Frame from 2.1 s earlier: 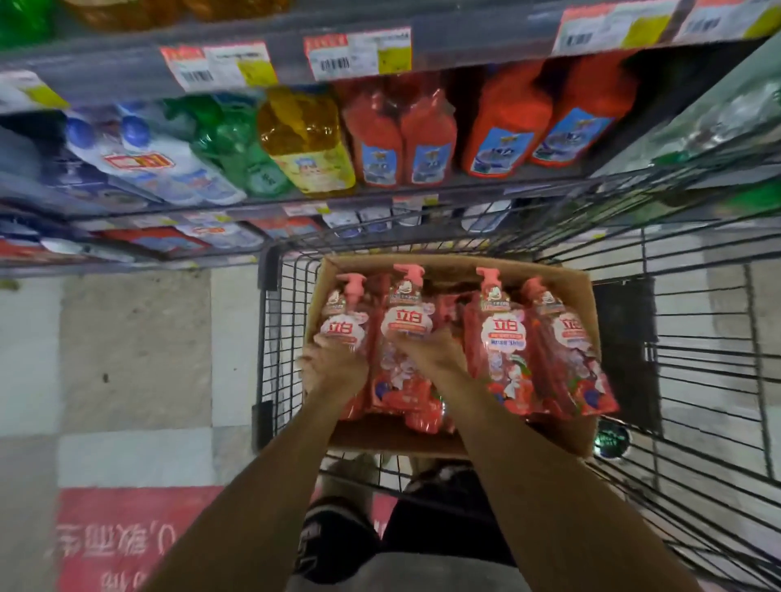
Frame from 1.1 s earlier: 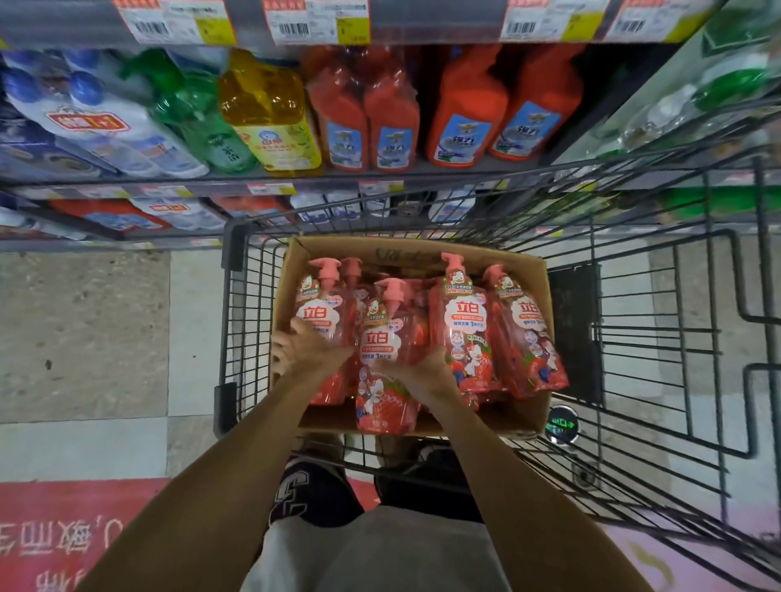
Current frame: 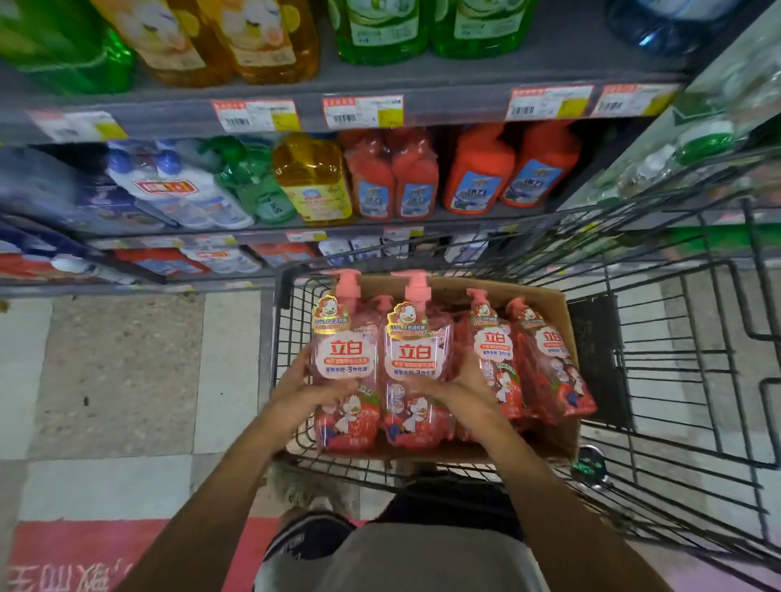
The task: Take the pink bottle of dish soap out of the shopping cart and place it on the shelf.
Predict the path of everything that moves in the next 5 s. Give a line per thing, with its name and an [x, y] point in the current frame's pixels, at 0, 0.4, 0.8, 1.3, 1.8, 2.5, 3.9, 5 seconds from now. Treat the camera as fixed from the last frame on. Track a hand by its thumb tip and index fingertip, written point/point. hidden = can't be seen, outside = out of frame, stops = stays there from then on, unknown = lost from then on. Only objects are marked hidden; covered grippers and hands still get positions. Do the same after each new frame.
pink dish soap pump bottle: [345, 366] [122, 395] outside hidden hidden hidden hidden hidden
pink dish soap pump bottle: [417, 364] [262, 369] outside hidden hidden hidden hidden hidden
left hand: [359, 388]/[334, 345] [157, 417]/[103, 365] outside unknown
right hand: [405, 387]/[439, 347] [238, 423]/[297, 349] outside unknown

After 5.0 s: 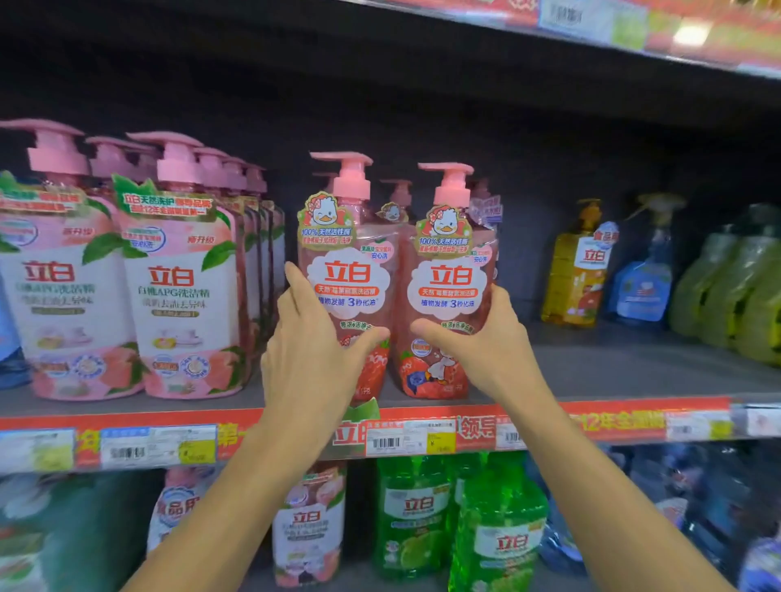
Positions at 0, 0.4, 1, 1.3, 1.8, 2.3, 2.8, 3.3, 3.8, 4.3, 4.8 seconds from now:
pink dish soap pump bottle: [348, 287] [340, 278] [331, 265] [327, 261] [328, 258] [327, 255] [327, 260] [327, 260] hidden hidden hidden
pink dish soap pump bottle: [445, 287] [443, 286] [441, 287] [438, 286] [439, 286] [436, 284] [410, 270] hidden hidden hidden hidden
left hand: [388, 321]/[288, 253] [377, 312]/[286, 252] [361, 299]/[292, 255] [353, 296]/[291, 252] [347, 292]/[288, 247] [355, 309]/[316, 283] [371, 372]/[330, 368] unknown
right hand: [415, 320]/[462, 288] [413, 321]/[462, 288] [414, 320]/[461, 290] [414, 322]/[463, 294] [415, 324]/[464, 295] [401, 330]/[461, 304] [383, 310]/[447, 283] unknown

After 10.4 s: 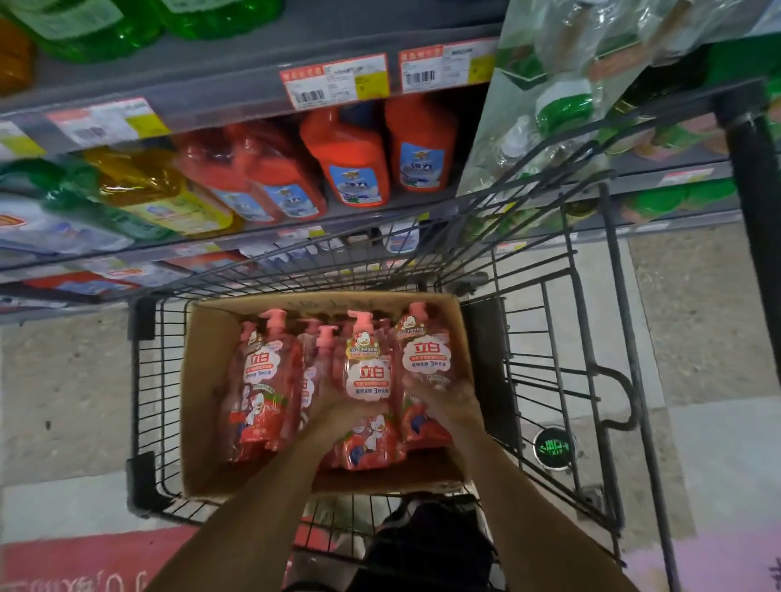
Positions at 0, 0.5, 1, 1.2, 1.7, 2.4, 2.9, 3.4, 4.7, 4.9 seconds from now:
pink dish soap pump bottle: [366, 391] [268, 436] outside outside outside hidden hidden hidden hidden hidden
pink dish soap pump bottle: [426, 372] [362, 386] [46, 455] outside outside hidden hidden hidden hidden hidden
left hand: [389, 415]/[341, 379] [281, 480]/[255, 435] outside outside unknown
right hand: [398, 376]/[451, 380] [319, 448]/[353, 406] outside outside outside unknown

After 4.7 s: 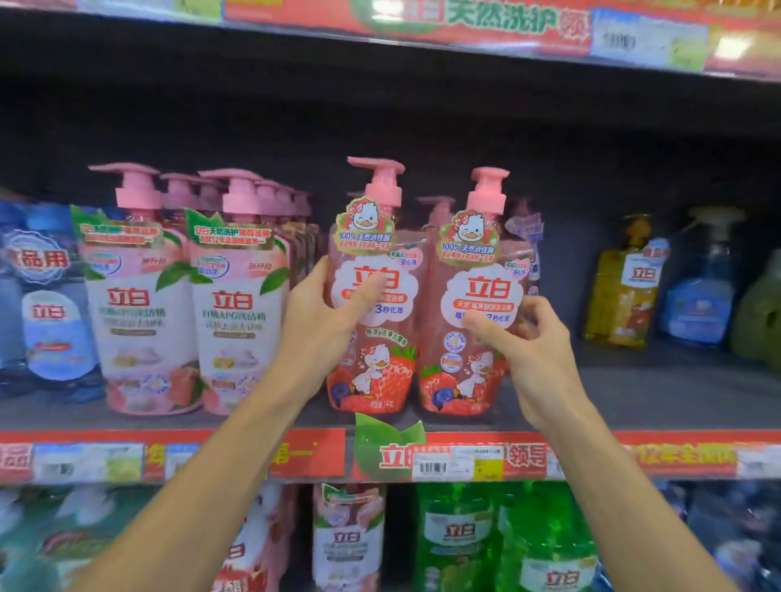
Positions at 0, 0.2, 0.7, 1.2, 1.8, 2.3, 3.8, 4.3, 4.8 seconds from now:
pink dish soap pump bottle: [476, 300] [474, 310] [471, 312] [467, 312] [464, 313] [465, 311] [458, 303] [446, 295] [444, 293]
left hand: [380, 280]/[367, 269] [380, 292]/[368, 277] [404, 315]/[328, 264] [413, 345]/[324, 276] [403, 324]/[325, 270] [399, 321]/[330, 271] [412, 403]/[366, 421] [409, 402]/[364, 420] [407, 408]/[361, 414]
right hand: [466, 321]/[490, 306] [465, 332]/[489, 313] [461, 334]/[483, 314] [438, 349]/[492, 307] [438, 352]/[499, 309] [444, 356]/[498, 312] [440, 340]/[488, 313] [430, 341]/[476, 310] [427, 351]/[466, 339]

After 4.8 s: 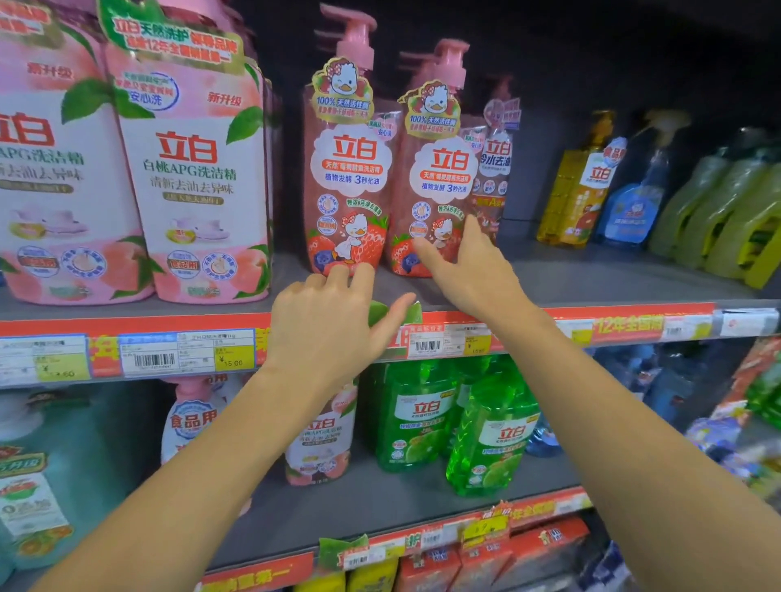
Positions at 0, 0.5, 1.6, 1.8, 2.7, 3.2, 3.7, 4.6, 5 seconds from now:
left hand: [405, 291]/[351, 300] [460, 349]/[467, 305] outside outside outside outside outside outside outside
right hand: [415, 237]/[449, 229] [485, 355]/[510, 302] outside outside outside outside outside outside outside

